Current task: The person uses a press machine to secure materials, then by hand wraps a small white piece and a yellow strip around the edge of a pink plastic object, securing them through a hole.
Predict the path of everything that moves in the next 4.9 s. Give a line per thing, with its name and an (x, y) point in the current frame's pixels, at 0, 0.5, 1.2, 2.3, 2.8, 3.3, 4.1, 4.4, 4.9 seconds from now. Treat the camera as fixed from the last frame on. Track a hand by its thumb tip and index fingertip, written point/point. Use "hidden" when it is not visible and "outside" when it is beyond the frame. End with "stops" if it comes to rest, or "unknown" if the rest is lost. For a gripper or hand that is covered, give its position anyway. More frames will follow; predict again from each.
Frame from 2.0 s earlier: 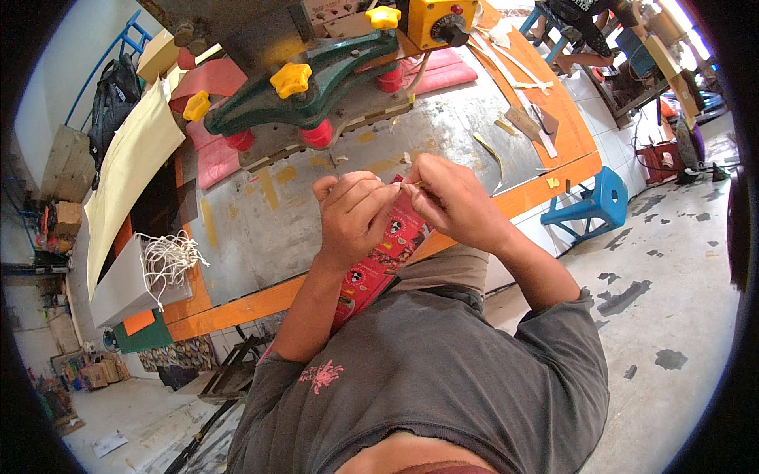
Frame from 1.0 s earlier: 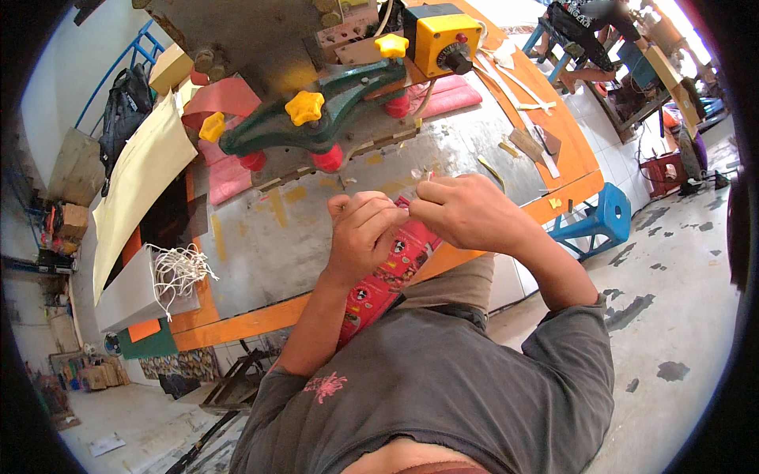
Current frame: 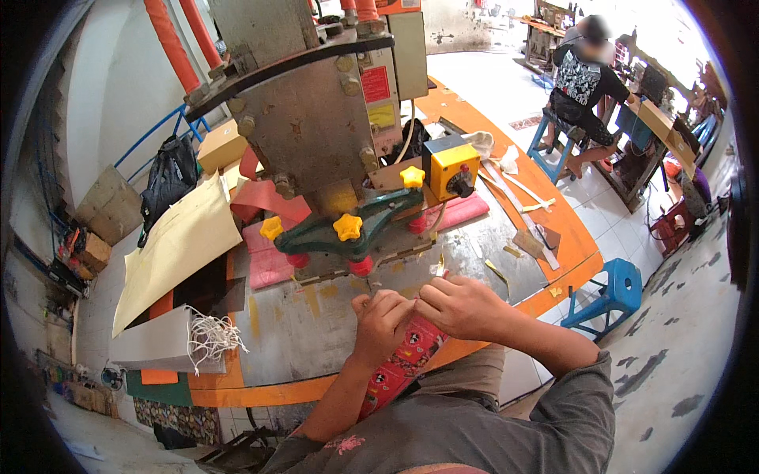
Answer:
long pink printed plastic sleeve: (389, 372) (388, 374) (377, 384) (379, 381) (387, 372) (385, 381) (332, 349) stops
narrow pink plastic strip: hidden hidden hidden hidden (436, 305) (438, 300) (438, 346) (403, 317) (402, 332)
left hand: (412, 313)/(411, 306) (416, 318)/(413, 313) (423, 318)/(418, 316) (423, 328)/(434, 322) (408, 319)/(409, 312) (408, 323)/(409, 312) (408, 363)/(409, 360) (388, 333)/(389, 332) (398, 341)/(397, 332)
right hand: (435, 314)/(430, 307) (432, 324)/(430, 313) (423, 307)/(433, 316) (435, 323)/(444, 324) (449, 276)/(453, 277) (435, 325)/(433, 321) (465, 291)/(467, 298) (516, 249)/(494, 246) (419, 338)/(409, 319)

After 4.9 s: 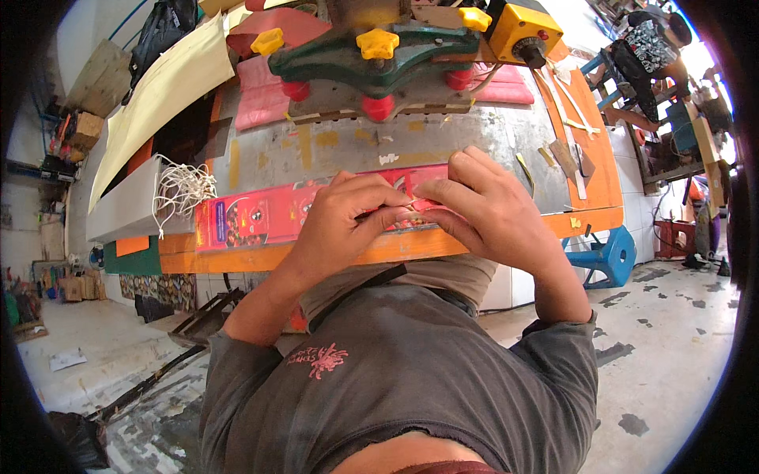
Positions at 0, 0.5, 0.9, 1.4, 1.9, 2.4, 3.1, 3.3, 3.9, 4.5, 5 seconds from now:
narrow pink plastic strip: (413, 204) (412, 202) (419, 207) (412, 199) (408, 196) (413, 208) (419, 221) (420, 225) (432, 218) hidden hidden
left hand: (404, 214)/(405, 203) (413, 210)/(403, 190) (408, 223)/(405, 201) (407, 213)/(409, 199) (401, 212)/(403, 204) (404, 212)/(402, 212) (415, 226)/(415, 230) (420, 236)/(416, 240) (424, 240)/(427, 236) (406, 255)/(411, 245) (413, 304)/(411, 294)
right hand: (433, 218)/(428, 190) (440, 210)/(439, 189) (439, 211)/(447, 197) (436, 211)/(440, 200) (428, 219)/(427, 207) (425, 215)/(432, 205) (427, 234)/(436, 220) (430, 237)/(441, 228) (445, 236)/(451, 236) (436, 254)/(443, 268) (447, 297)/(456, 307)

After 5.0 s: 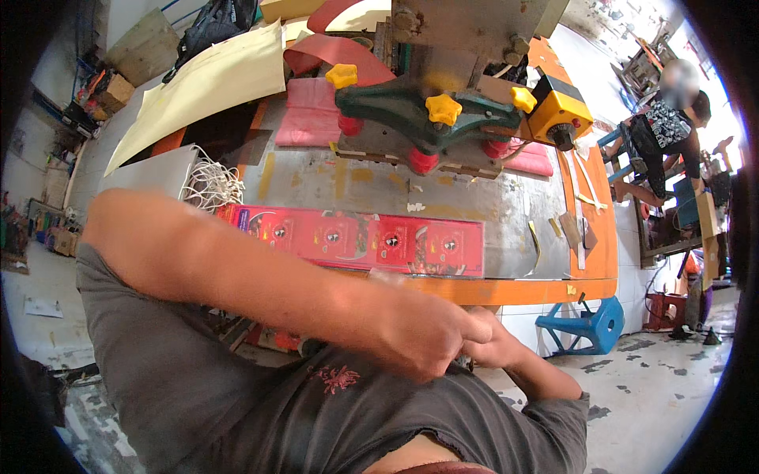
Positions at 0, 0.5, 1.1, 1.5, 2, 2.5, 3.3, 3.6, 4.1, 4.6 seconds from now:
narrow pink plastic strip: hidden hidden (461, 326) (447, 347) (449, 249) (452, 232) (450, 250) (443, 254) (447, 258) (441, 253)
left hand: (419, 342)/(419, 333) (428, 412)/(414, 405) (457, 316)/(434, 355) (445, 340)/(425, 370) (445, 245)/(434, 279) (446, 235)/(436, 267) (443, 247)/(446, 280) (443, 243)/(444, 281) (433, 275)/(447, 272) (426, 268)/(436, 255)
right hand: (451, 340)/(455, 351) (467, 406)/(479, 397) (476, 315)/(475, 335) (458, 337)/(456, 355) (474, 275)/(476, 236) (481, 263)/(477, 230) (469, 261)/(473, 235) (469, 263)/(477, 243) (466, 261)/(474, 250) (467, 260)/(471, 248)

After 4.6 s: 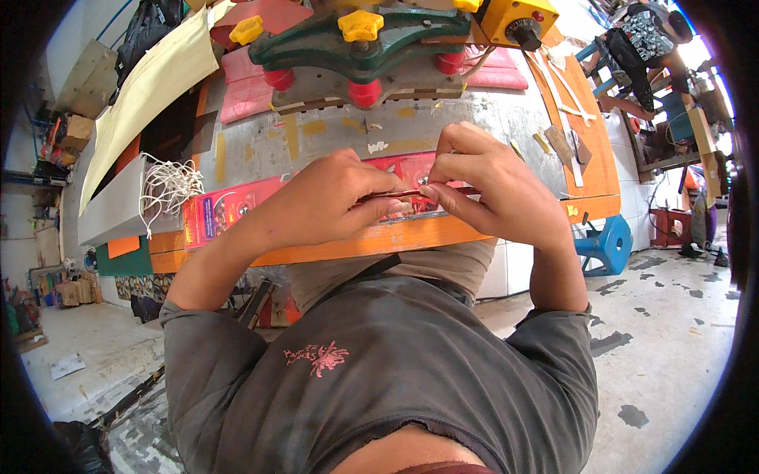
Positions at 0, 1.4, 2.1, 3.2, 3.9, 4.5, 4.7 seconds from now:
narrow pink plastic strip: (409, 192) (415, 215) (444, 122) (485, 128) (477, 140) (484, 132) (466, 134)
yellow strip: hidden hidden (437, 190) (473, 169) (472, 189) (490, 199) (483, 206)
left hand: (395, 212)/(405, 196) (402, 227)/(403, 228) (448, 159)/(451, 156) (476, 178)/(468, 179) (470, 165)/(475, 195) (494, 183)/(493, 188) (491, 188)/(484, 179)
right hand: (440, 196)/(442, 180) (428, 216)/(436, 203) (436, 212)/(455, 192) (460, 210)/(479, 194) (465, 215)/(479, 202) (490, 217)/(491, 207) (478, 216)/(483, 207)

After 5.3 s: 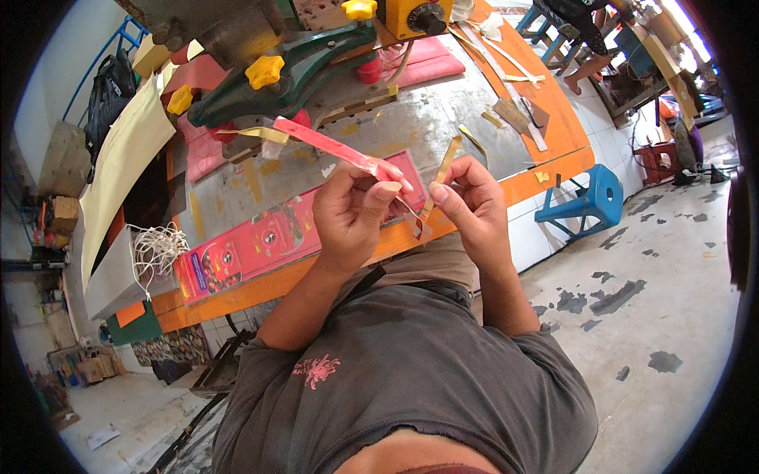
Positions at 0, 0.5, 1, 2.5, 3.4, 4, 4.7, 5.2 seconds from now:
narrow pink plastic strip: (342, 150) (318, 180) (328, 210) (339, 186) (509, 47) hidden hidden hidden
yellow strip: (442, 173) (447, 170) (460, 163) (467, 200) (468, 18) outside (394, 186) (343, 211)
left hand: (386, 186)/(389, 177) (372, 204)/(376, 191) (330, 213)/(336, 197) (371, 201)/(368, 203) (378, 233)/(377, 221) (370, 234)/(369, 226) (386, 204)/(387, 195) (297, 180)/(337, 184)
right hand: (436, 190)/(440, 183) (414, 195)/(419, 195) (417, 181)/(417, 183) (426, 215)/(428, 209) (516, 31)/(517, 37) outside (411, 216)/(412, 209) (404, 234)/(406, 227)

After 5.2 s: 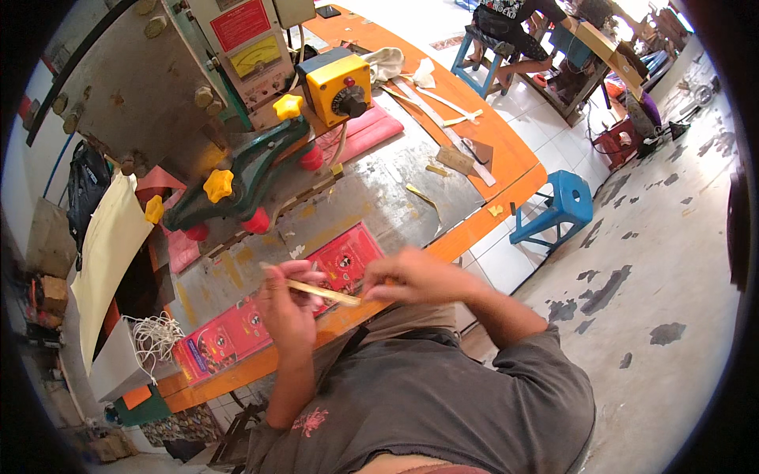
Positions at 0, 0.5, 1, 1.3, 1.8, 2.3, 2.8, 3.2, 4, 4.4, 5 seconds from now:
yellow strip: (313, 288) (300, 312) (305, 322) (325, 312) (331, 292) (315, 286) (324, 312) (330, 315) (322, 268) (318, 242) (305, 253)
pale yellow strip: (461, 118) (446, 120) (456, 112) (427, 145) (319, 280) (311, 278) (333, 335) (316, 309) (331, 306) (320, 252) (317, 304)
left hand: (268, 267)/(304, 264) (255, 286)/(293, 278) (267, 290)/(307, 286) (286, 278)/(320, 270) (291, 264)/(331, 247) (272, 261)/(308, 243) (310, 257)/(350, 265) (325, 254)/(351, 282) (332, 268)/(352, 252) (295, 264)/(295, 237) (260, 258)/(270, 242)
right hand: (372, 299)/(373, 291) (456, 121)/(451, 115) (472, 110)/(470, 103) (466, 156)/(465, 148) (381, 297)/(368, 287) (368, 295)/(364, 284) (369, 298)/(365, 293) (339, 279)/(333, 262) (352, 283)/(356, 276) (366, 234)/(368, 237) (358, 278)/(359, 273)

